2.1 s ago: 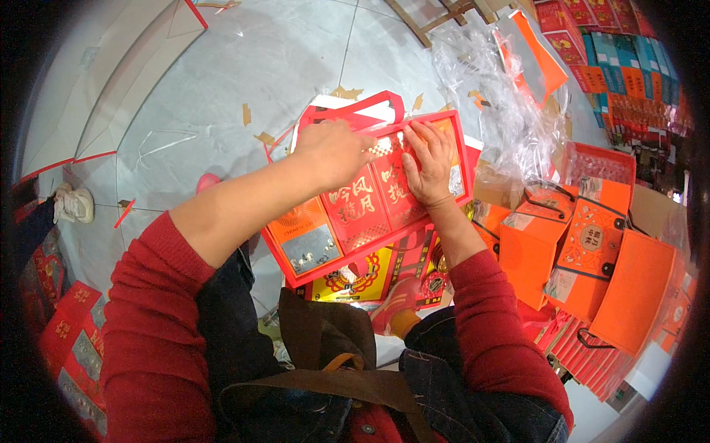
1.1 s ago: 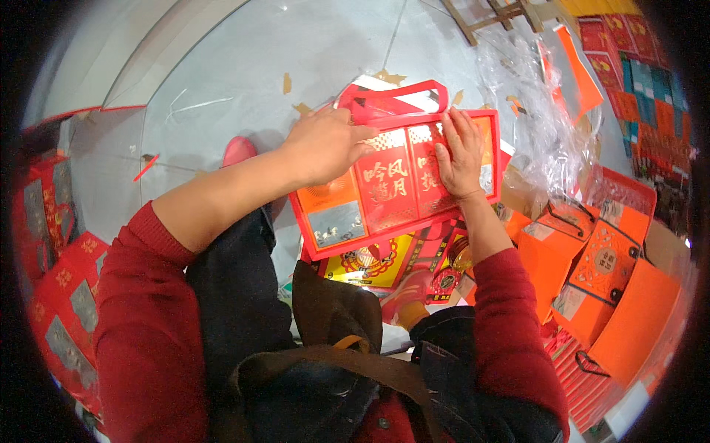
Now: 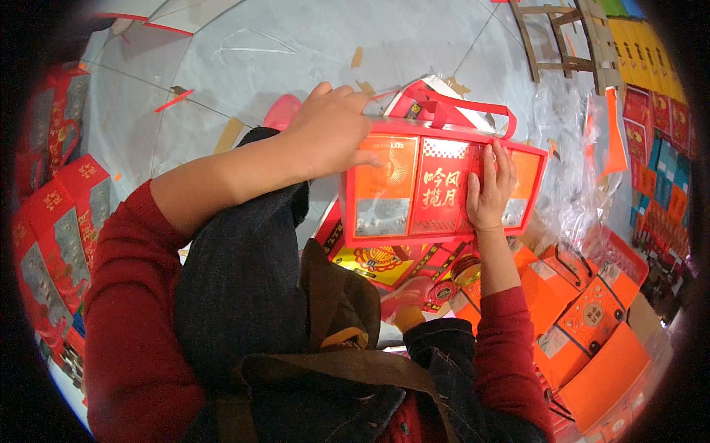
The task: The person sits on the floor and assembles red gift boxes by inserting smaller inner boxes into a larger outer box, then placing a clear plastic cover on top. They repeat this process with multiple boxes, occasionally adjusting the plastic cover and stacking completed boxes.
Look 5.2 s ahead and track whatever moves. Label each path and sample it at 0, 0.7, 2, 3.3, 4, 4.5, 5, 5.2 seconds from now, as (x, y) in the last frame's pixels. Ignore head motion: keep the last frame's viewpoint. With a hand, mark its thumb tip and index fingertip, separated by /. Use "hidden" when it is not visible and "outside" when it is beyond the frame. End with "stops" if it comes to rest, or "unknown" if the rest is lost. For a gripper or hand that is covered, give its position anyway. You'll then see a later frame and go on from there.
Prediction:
red gift box with ribbon handles: (444, 186) (444, 186) (445, 186) (428, 185) (436, 136) outside hidden hidden
clear plastic cover: (444, 184) (445, 185) (444, 186) (438, 185) (448, 134) hidden hidden hidden
left hand: (373, 150)/(357, 133) (349, 157)/(354, 139) (369, 129)/(355, 140) (333, 143)/(343, 110) (316, 140)/(332, 103) unknown
right hand: (473, 173)/(488, 147) (472, 172)/(488, 147) (472, 172)/(488, 145) (534, 222)/(535, 212) (576, 173)/(566, 160) unknown

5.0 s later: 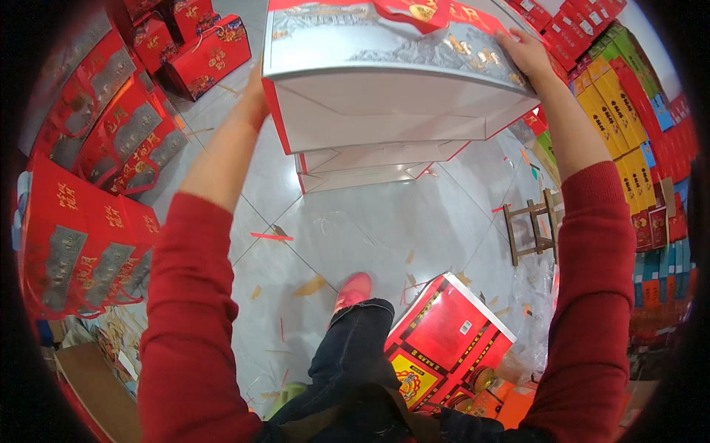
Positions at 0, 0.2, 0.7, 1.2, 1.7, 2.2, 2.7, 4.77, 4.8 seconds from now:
red gift box with ribbon handles: (394, 61) (375, 63) (389, 52) stops
red gift box with ribbon handles: (55, 238) (55, 238) (55, 238) (43, 248) (42, 260) (153, 304) (231, 275) (245, 370) (245, 370)
red gift box with ribbon handles: (109, 249) (109, 249) (109, 249) (109, 249) (109, 249) (109, 249) (109, 249) (462, 365) (458, 364)
light blue label strip: hidden hidden hidden hidden hidden (128, 367) (207, 290) (224, 319) (224, 319)
left hand: (277, 44)/(292, 45) (267, 20)/(272, 22) (78, 149)/(53, 119) unknown
right hand: (494, 31)/(507, 32) (454, 43)/(462, 17) (501, 173)/(518, 141) (489, 333)/(497, 320) (494, 346)/(501, 335) (477, 360)/(482, 349) (463, 406)/(471, 397) outside outside

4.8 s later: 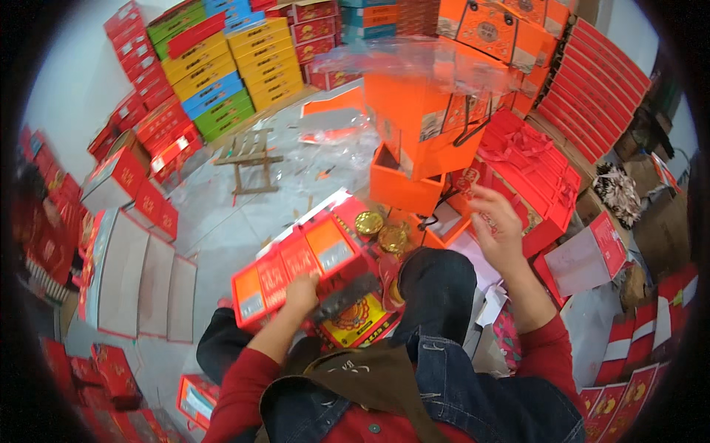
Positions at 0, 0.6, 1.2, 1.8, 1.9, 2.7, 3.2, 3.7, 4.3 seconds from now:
red gift box with ribbon handles: (302, 271) (320, 309) (318, 308) (314, 307) (319, 305) (311, 313) (314, 308) stops
clear plastic cover: (419, 63) (416, 61) (410, 66) (383, 48) (404, 24) (303, 20) (334, 253) (327, 310) (324, 310)
left hand: (311, 295)/(314, 286) (348, 327)/(347, 321) (335, 327)/(331, 320) (334, 322)/(330, 319) (335, 322)/(331, 319) (315, 314)/(310, 311) (200, 294)/(205, 273) (273, 317)/(271, 319) (278, 322)/(256, 312)
right hand: (472, 216)/(473, 204) (345, 69)/(368, 51) (340, 88)/(358, 63) (360, 15)/(368, 18) outside outside (356, 201)/(353, 203) (389, 294)/(388, 293) (377, 291)/(395, 281)

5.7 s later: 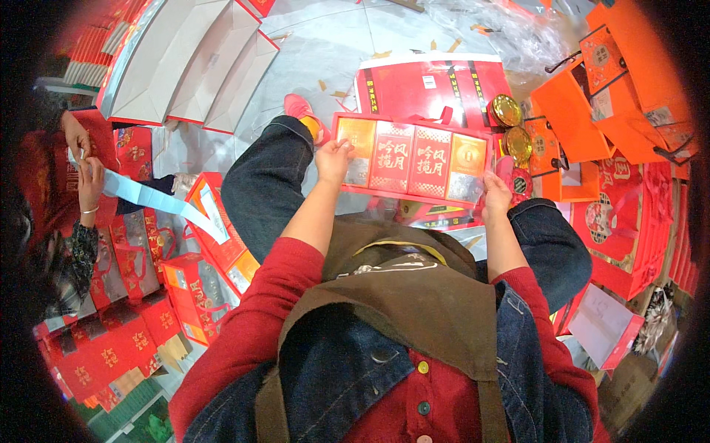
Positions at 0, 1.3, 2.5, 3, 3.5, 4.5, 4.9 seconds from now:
left hand: (348, 140)/(350, 140) (332, 131)/(327, 136) (337, 161)/(326, 165) (341, 160)/(326, 161) (337, 172)/(325, 169) (321, 171)/(318, 170) (335, 166)/(334, 144)
right hand: (487, 173)/(485, 171) (477, 165)/(479, 168) (483, 188)/(486, 193) stops

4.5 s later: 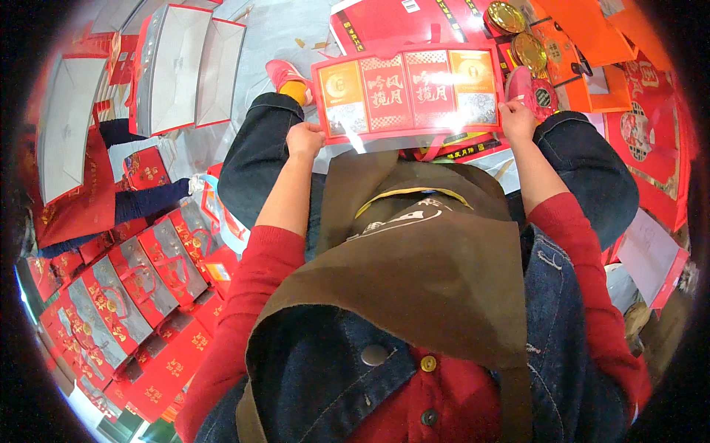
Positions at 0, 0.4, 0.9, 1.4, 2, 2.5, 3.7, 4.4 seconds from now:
left hand: (320, 129)/(317, 129) (332, 120)/(324, 98) (367, 116)/(357, 61) (372, 99)/(364, 44) (373, 102)/(357, 49) (374, 102)/(360, 51) (375, 100)/(365, 53) (371, 99)/(347, 63)
right hand: (499, 103)/(504, 108) (499, 106)/(503, 110) (449, 96)/(447, 57) (411, 68)/(400, 38) (387, 57)/(388, 40) (412, 41)/(412, 42) (395, 71)/(390, 49) (393, 77)/(394, 65)

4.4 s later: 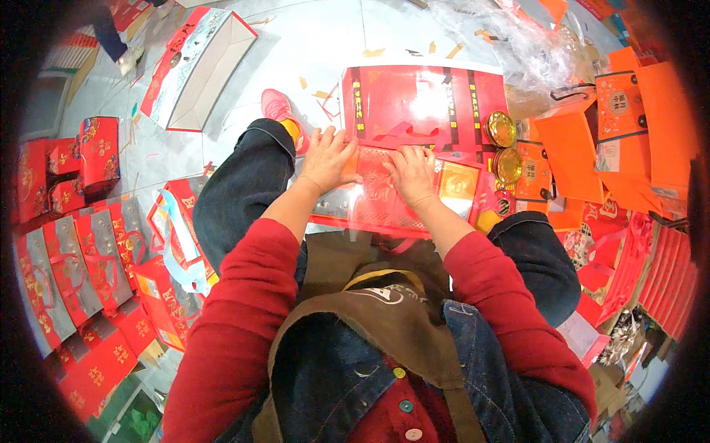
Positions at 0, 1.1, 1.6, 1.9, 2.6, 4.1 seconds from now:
left hand: (360, 181)/(350, 136) (345, 160)/(341, 144) (340, 156)/(338, 145) (341, 157)/(342, 146) (339, 159)/(342, 144) (370, 167)/(370, 154)
right hand: (387, 165)/(393, 155) (435, 177)/(450, 163) (451, 172)/(459, 162) (456, 179)/(463, 171) (474, 182)/(477, 173) (390, 168)/(393, 159)

